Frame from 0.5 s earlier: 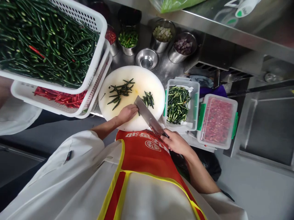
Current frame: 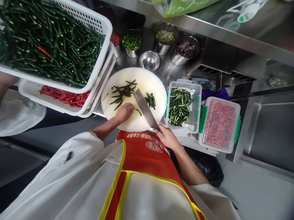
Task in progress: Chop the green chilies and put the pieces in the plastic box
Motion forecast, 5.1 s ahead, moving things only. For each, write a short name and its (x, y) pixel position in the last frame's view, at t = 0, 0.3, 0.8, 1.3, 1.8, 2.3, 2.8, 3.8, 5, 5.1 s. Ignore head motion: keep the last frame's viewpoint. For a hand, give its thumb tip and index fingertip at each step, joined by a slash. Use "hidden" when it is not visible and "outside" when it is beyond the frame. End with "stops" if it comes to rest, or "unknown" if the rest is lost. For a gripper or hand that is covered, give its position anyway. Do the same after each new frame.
steel cleaver: (146, 110) (148, 117) (145, 118) (147, 118) (146, 110) (151, 111) (148, 115) (147, 119) (150, 111) (146, 116)
green chili: hidden (124, 107) (137, 118) (138, 115) (135, 113) hidden hidden hidden hidden hidden
green chili: hidden hidden hidden hidden hidden (123, 102) (137, 115) hidden hidden hidden
green chili: hidden hidden hidden hidden hidden hidden (123, 103) (125, 104) (137, 109) hidden
left hand: (133, 108)/(134, 109) (123, 109)/(124, 109) (135, 118)/(136, 119) (137, 116)/(139, 117) (131, 111)/(132, 111) (121, 106)/(123, 105) (136, 115)/(138, 115) (125, 105)/(126, 104) (130, 101)/(132, 100) (127, 96)/(128, 95)
right hand: (156, 130)/(154, 129) (161, 135)/(160, 136) (159, 136)/(157, 137) (164, 137)/(165, 140) (157, 129)/(157, 132) (162, 131)/(163, 134) (162, 135)/(161, 137) (163, 137)/(162, 139) (160, 131)/(159, 132) (161, 136)/(160, 137)

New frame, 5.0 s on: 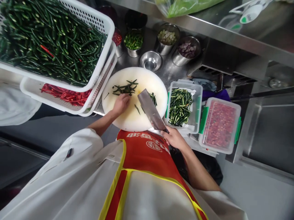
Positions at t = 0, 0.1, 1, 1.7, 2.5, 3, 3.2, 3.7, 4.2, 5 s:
steel cleaver: (151, 111) (147, 116) (149, 116) (146, 114) (146, 116) (145, 116) (146, 117) (146, 111) (147, 114) (142, 113)
green chili: hidden (122, 92) (138, 110) (136, 109) hidden hidden hidden hidden hidden hidden
green chili: hidden hidden hidden hidden (127, 104) (135, 111) (136, 111) (133, 108) hidden hidden
green chili: hidden hidden hidden hidden hidden hidden hidden hidden (125, 99) (136, 112)
left hand: (130, 101)/(132, 100) (127, 96)/(129, 95) (137, 111)/(139, 111) (135, 110)/(137, 110) (127, 105)/(129, 105) (135, 113)/(136, 113) (135, 112)/(136, 113) (127, 102)/(129, 102) (125, 99)/(126, 100) (136, 112)/(137, 113)
right hand: (161, 131)/(159, 132) (161, 136)/(160, 137) (162, 135)/(160, 136) (154, 131)/(153, 131) (156, 134)/(155, 135) (158, 135)/(155, 134) (158, 134)/(155, 134) (156, 130)/(156, 132) (157, 132)/(157, 134) (154, 131)/(152, 132)

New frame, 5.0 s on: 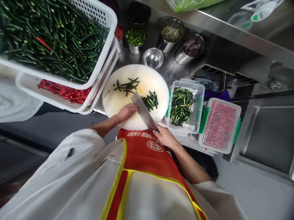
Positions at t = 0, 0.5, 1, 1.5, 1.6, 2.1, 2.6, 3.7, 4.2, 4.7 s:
steel cleaver: (144, 112) (143, 118) (148, 113) (148, 116) (149, 117) (142, 109) (144, 118) (149, 115) (150, 109) (151, 113)
green chili: hidden (124, 89) (137, 111) (139, 111) (139, 111) (138, 111) hidden hidden hidden hidden
green chili: hidden hidden hidden hidden hidden hidden (117, 85) (138, 109) (136, 108) hidden
green chili: hidden hidden (129, 91) (129, 91) (129, 91) (129, 91) (129, 91) (129, 91) (129, 91) (127, 98)
left hand: (137, 111)/(139, 112) (126, 92)/(129, 91) (136, 111)/(138, 110) (138, 113)/(139, 113) (138, 113)/(139, 113) (138, 113)/(139, 113) (119, 88)/(122, 86) (137, 109)/(138, 110) (133, 101)/(134, 101) (125, 98)/(127, 99)
right hand: (156, 131)/(154, 131) (157, 136)/(156, 137) (159, 132)/(158, 134) (161, 135)/(159, 136) (162, 135)/(159, 136) (154, 128)/(152, 129) (159, 135)/(158, 137) (163, 133)/(159, 133) (158, 128)/(157, 130) (160, 132)/(160, 134)

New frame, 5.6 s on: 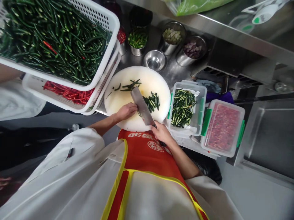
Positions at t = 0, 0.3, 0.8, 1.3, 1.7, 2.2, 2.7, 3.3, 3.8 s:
steel cleaver: (142, 107) (144, 115) (148, 112) (146, 114) (150, 112) (147, 118) (147, 115) (147, 116) (147, 113)
green chili: hidden (125, 89) (136, 111) (137, 110) (137, 107) hidden hidden hidden hidden
green chili: hidden hidden hidden hidden hidden (131, 92) (129, 105) (137, 110) (138, 111)
left hand: (136, 110)/(137, 111) (125, 93)/(127, 91) (135, 111)/(136, 111) (136, 111)/(137, 112) (132, 97)/(134, 98) (129, 93)/(130, 93) (128, 105)/(130, 106) (136, 111)/(138, 112) (131, 97)/(133, 97)
right hand: (151, 127)/(151, 129) (158, 132)/(157, 135) (158, 132)/(157, 133) (156, 131)/(155, 133) (158, 132)/(159, 135) (158, 136)/(156, 137) (157, 134)/(154, 134) (158, 134)/(157, 135) (157, 132)/(156, 134)

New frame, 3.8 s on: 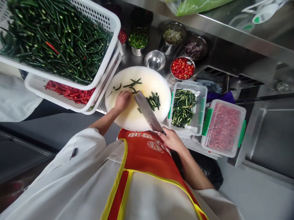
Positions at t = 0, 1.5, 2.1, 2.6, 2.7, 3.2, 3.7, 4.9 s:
steel cleaver: (148, 112) (148, 110) (148, 113) (143, 110) (141, 107) (141, 119) (147, 112) (148, 106)
green chili: (134, 92) (134, 112) hidden hidden hidden hidden hidden hidden
green chili: (133, 89) (131, 90) (134, 109) (136, 110) (136, 110) (133, 106) hidden hidden
green chili: hidden (128, 86) (128, 86) (128, 86) (128, 86) (129, 86) (132, 106) (134, 105)
left hand: (132, 97)/(134, 97) (131, 98)/(133, 99) (133, 107)/(135, 109) (135, 108)/(136, 111) (135, 108)/(135, 111) (126, 89)/(128, 88) (130, 106)/(133, 107) (132, 103)/(132, 105)
right hand: (158, 132)/(157, 134) (158, 130)/(157, 132) (157, 132)/(156, 134) (152, 130)/(152, 132) (149, 126)/(150, 128) (157, 135)/(154, 135) (157, 131)/(158, 133) (153, 124)/(156, 128)

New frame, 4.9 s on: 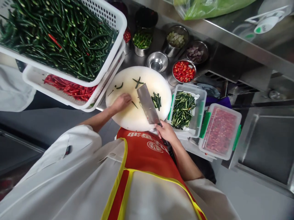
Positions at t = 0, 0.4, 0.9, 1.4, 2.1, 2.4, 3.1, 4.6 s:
steel cleaver: (148, 106) (144, 114) (148, 110) (147, 109) (145, 105) (149, 113) (148, 110) (150, 112)
curved green chili: (120, 87) (123, 90) (138, 106) (137, 107) (139, 108) (137, 104) hidden hidden
green chili: (138, 82) (138, 82) (138, 82) (138, 82) (138, 82) (137, 83) (138, 109) hidden
green chili: (138, 82) (138, 82) (138, 82) (138, 82) (138, 82) (138, 82) (138, 82) (130, 91)
left hand: (132, 102)/(133, 104) (123, 93)/(126, 94) (134, 106)/(137, 106) (136, 107)/(139, 109) (139, 108)/(138, 110) (136, 84)/(140, 83) (138, 109)/(139, 109) (129, 90)/(130, 92)
right hand: (154, 124)/(156, 128) (155, 132)/(155, 134) (155, 129)/(158, 132) (154, 129)/(157, 132) (150, 124)/(152, 127) (158, 132)/(159, 135) (156, 129)/(159, 132) (157, 131)/(158, 134)

